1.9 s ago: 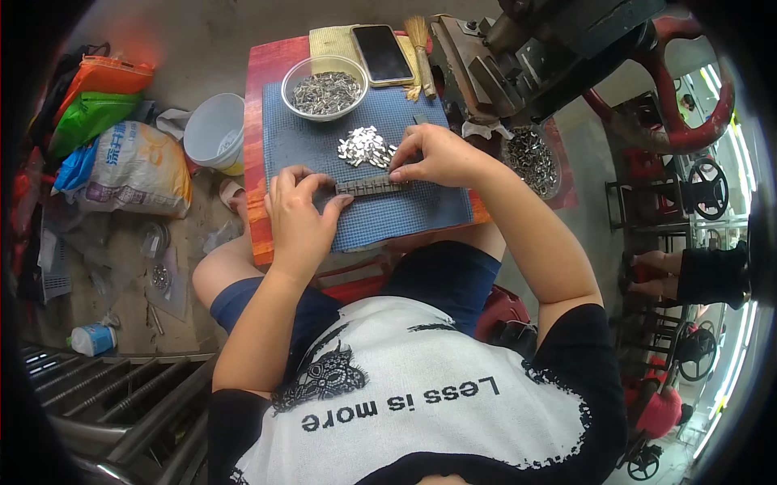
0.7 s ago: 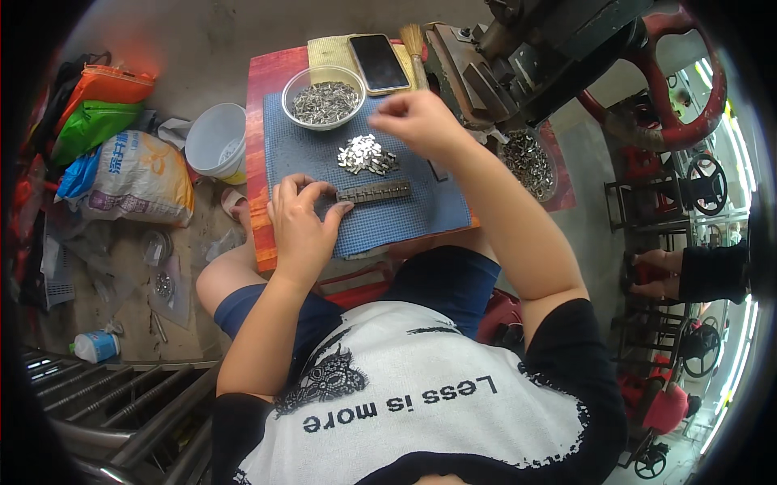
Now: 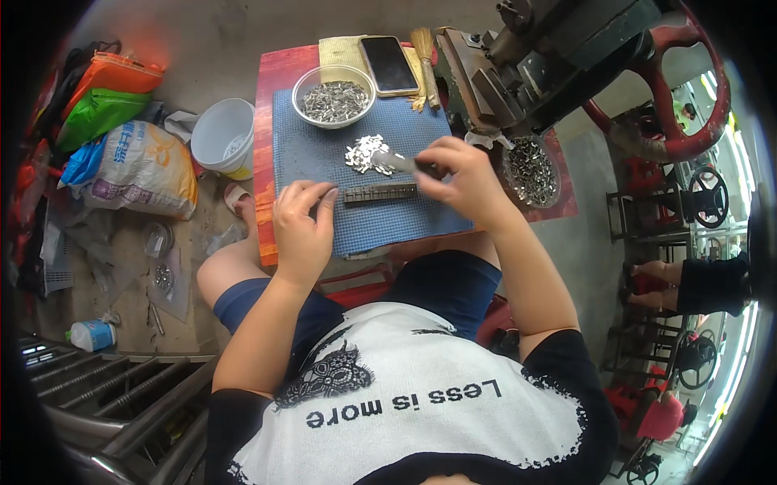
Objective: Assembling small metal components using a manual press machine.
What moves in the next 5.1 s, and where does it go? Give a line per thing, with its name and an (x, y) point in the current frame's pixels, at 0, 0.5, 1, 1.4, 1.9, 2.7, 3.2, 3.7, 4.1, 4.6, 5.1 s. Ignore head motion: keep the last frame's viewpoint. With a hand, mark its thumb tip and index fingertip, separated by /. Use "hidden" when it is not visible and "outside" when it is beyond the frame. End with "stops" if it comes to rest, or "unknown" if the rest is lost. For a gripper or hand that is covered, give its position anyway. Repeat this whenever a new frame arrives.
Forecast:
slotted metal jig bar: (380, 194) (376, 200) (388, 196) (492, 91) (497, 90) (493, 87) (486, 86) (500, 94) (536, 131) (546, 149) (553, 163)
flat metal cover strip: (403, 164) (376, 192) (388, 189) (501, 84) (505, 85) hidden hidden hidden hidden hidden (428, 144)
left hand: (337, 194)/(332, 188) (347, 195)/(341, 190) (361, 197)/(353, 177) (504, 136)/(463, 53) (511, 132)/(473, 54) (497, 121)/(460, 38) (498, 105)/(460, 30) (509, 137)/(466, 53) (530, 169)/(546, 76) (485, 173)/(477, 85) (426, 189)/(414, 131)
right hand: (419, 180)/(420, 160) (394, 202)/(389, 185) (410, 201)/(408, 183) (507, 100)/(518, 95) (517, 90)/(514, 97) (680, 126)/(697, 138) (664, 132)/(678, 140) (658, 135)/(674, 143) (605, 151)/(609, 153) (552, 157)/(547, 163) (567, 146)/(551, 151)

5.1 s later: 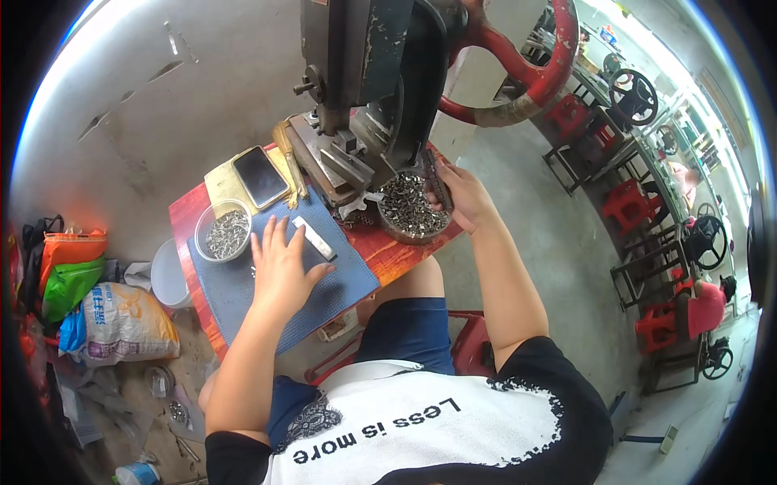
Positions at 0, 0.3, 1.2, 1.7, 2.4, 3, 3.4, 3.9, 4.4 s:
slotted metal jig bar: (436, 182) (428, 174) (273, 302) (283, 301) (281, 302) (283, 298) stops
left hand: (328, 270)/(297, 226) (303, 286)/(291, 259) (277, 299)/(264, 287) (277, 293)/(266, 284) (276, 293)/(264, 282) (275, 298)/(266, 287) (273, 283)/(270, 274) (277, 273)/(272, 265) (267, 291)/(263, 286)
right hand: (437, 161)/(426, 173) (424, 176)/(433, 175) (291, 295)/(285, 283) (355, 237)/(354, 234) (366, 262)/(364, 258) (302, 253)/(302, 241) (307, 257)/(310, 251) (311, 258)/(309, 249) (313, 276)/(309, 267)

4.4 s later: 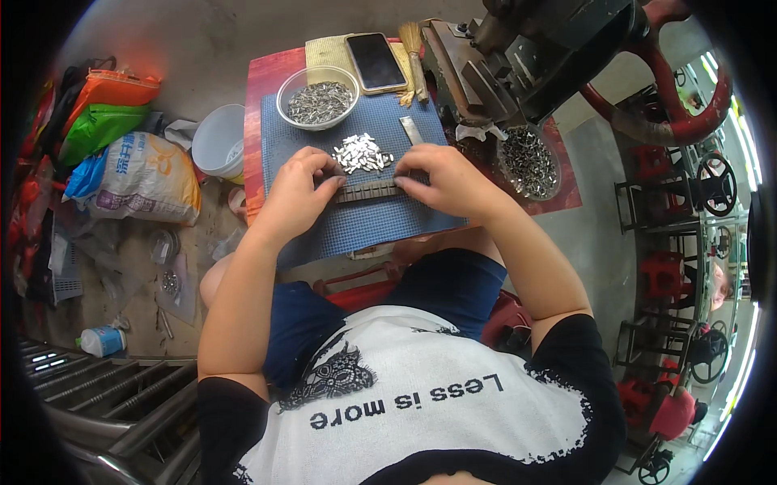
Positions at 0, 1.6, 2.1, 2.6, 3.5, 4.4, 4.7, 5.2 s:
slotted metal jig bar: (367, 190) (367, 190) (367, 190) (367, 190) (367, 190) (367, 190) (367, 190) (391, 193)
left hand: (339, 181)/(335, 175) (345, 196)/(343, 188) (363, 166)/(364, 158) (353, 191)/(351, 183) (368, 158)/(368, 153) (360, 186)/(357, 179) (363, 194)/(360, 185) (392, 197)/(391, 186)
right hand: (401, 185)/(400, 174) (392, 163)/(395, 155) (409, 166)/(409, 156) (395, 192)/(393, 181) (399, 164)/(404, 157) (387, 163)/(393, 153) (409, 153)/(411, 141) (415, 168)/(415, 161)

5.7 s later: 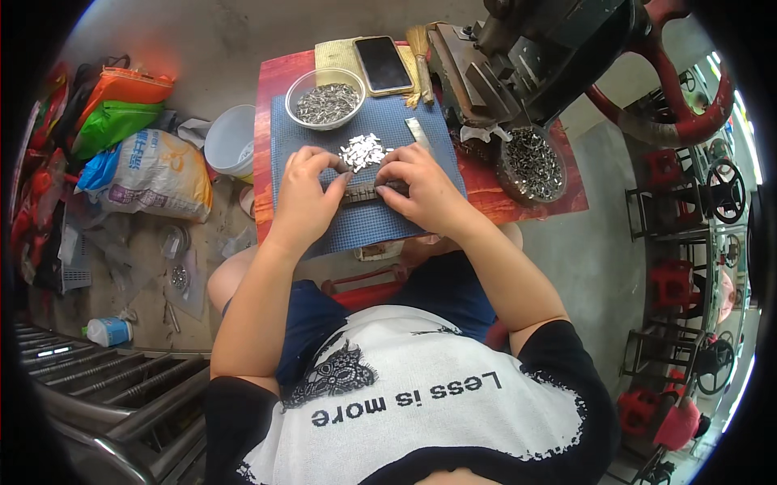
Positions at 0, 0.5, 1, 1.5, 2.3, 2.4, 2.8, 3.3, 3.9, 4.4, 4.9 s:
left hand: (346, 178)/(339, 170) (349, 207)/(333, 185) (344, 196)/(333, 176) (311, 124)/(302, 107) (327, 110)/(329, 100) (326, 109)/(328, 99) (317, 108)/(318, 101) (308, 107)/(315, 98) (321, 102)/(325, 91) (325, 99)/(326, 91) (324, 101)/(317, 98)
right hand: (383, 192)/(384, 183) (410, 188)/(412, 175) (389, 165)/(390, 157) (387, 148)/(389, 142) (337, 88)/(343, 86) (334, 93)/(341, 90) (317, 101)/(322, 98) (312, 97)/(317, 96) (320, 94)/(331, 91) (324, 81)/(327, 86) (325, 91)/(329, 94)

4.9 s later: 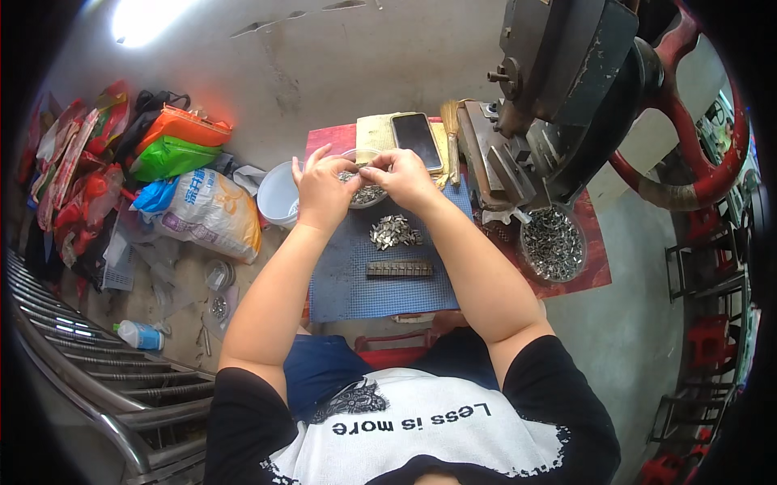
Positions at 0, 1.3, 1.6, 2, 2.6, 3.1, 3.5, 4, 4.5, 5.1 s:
slotted metal jig bar: (399, 269) (399, 269) (399, 269) (391, 268) (380, 267) (393, 266) (375, 263) (386, 264) (386, 265) (394, 268)
left hand: (363, 177)/(358, 174) (345, 179)/(338, 169) (343, 224)/(332, 208) (357, 277)/(345, 264) (367, 268)/(357, 255) (381, 267)/(371, 258) (382, 269)/(365, 254) (382, 271)/(371, 259) stops
right hand: (364, 168)/(369, 171) (345, 172)/(352, 169) (351, 161)/(361, 160) (335, 186)/(344, 181) (377, 241)/(384, 234) (383, 248)/(392, 241) (381, 256)/(389, 245) (395, 256)/(399, 246) (397, 255)/(404, 246) (410, 260)/(415, 252)

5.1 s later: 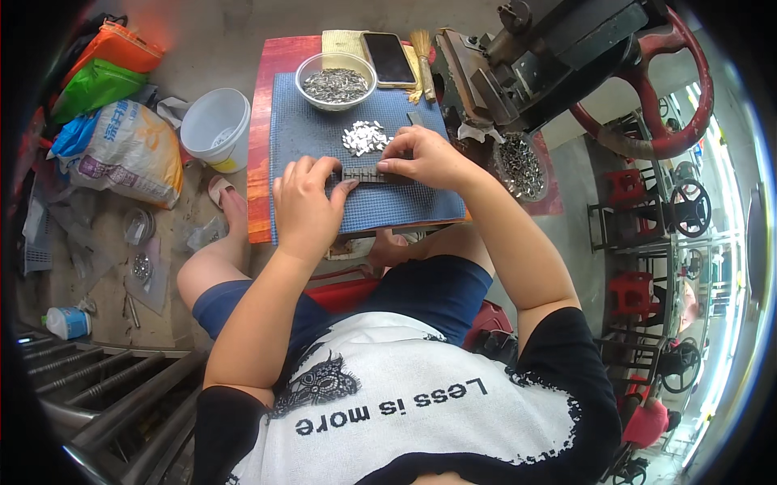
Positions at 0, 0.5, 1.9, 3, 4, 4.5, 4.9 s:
slotted metal jig bar: (373, 176) (374, 174) (382, 175) (370, 183) (482, 91) (487, 94) (493, 92)
flat metal cover strip: (416, 120) (416, 120) hidden (369, 176) (484, 86) (489, 91) hidden
red press handwheel: (639, 80) (639, 80) (639, 80) (639, 80) (639, 80) (639, 80) (645, 95)
left hand: (349, 182)/(337, 172) (347, 182)/(336, 172) (349, 182)/(338, 170) (348, 174)/(337, 173) (499, 125)/(469, 53) (496, 130)/(466, 52) (501, 131)/(464, 51)
right hand: (381, 171)/(384, 165) (407, 172)/(408, 165) (373, 77)/(376, 73) (388, 185)/(385, 168) (493, 99)/(500, 97) (505, 89)/(506, 98) (631, 130)/(659, 154)

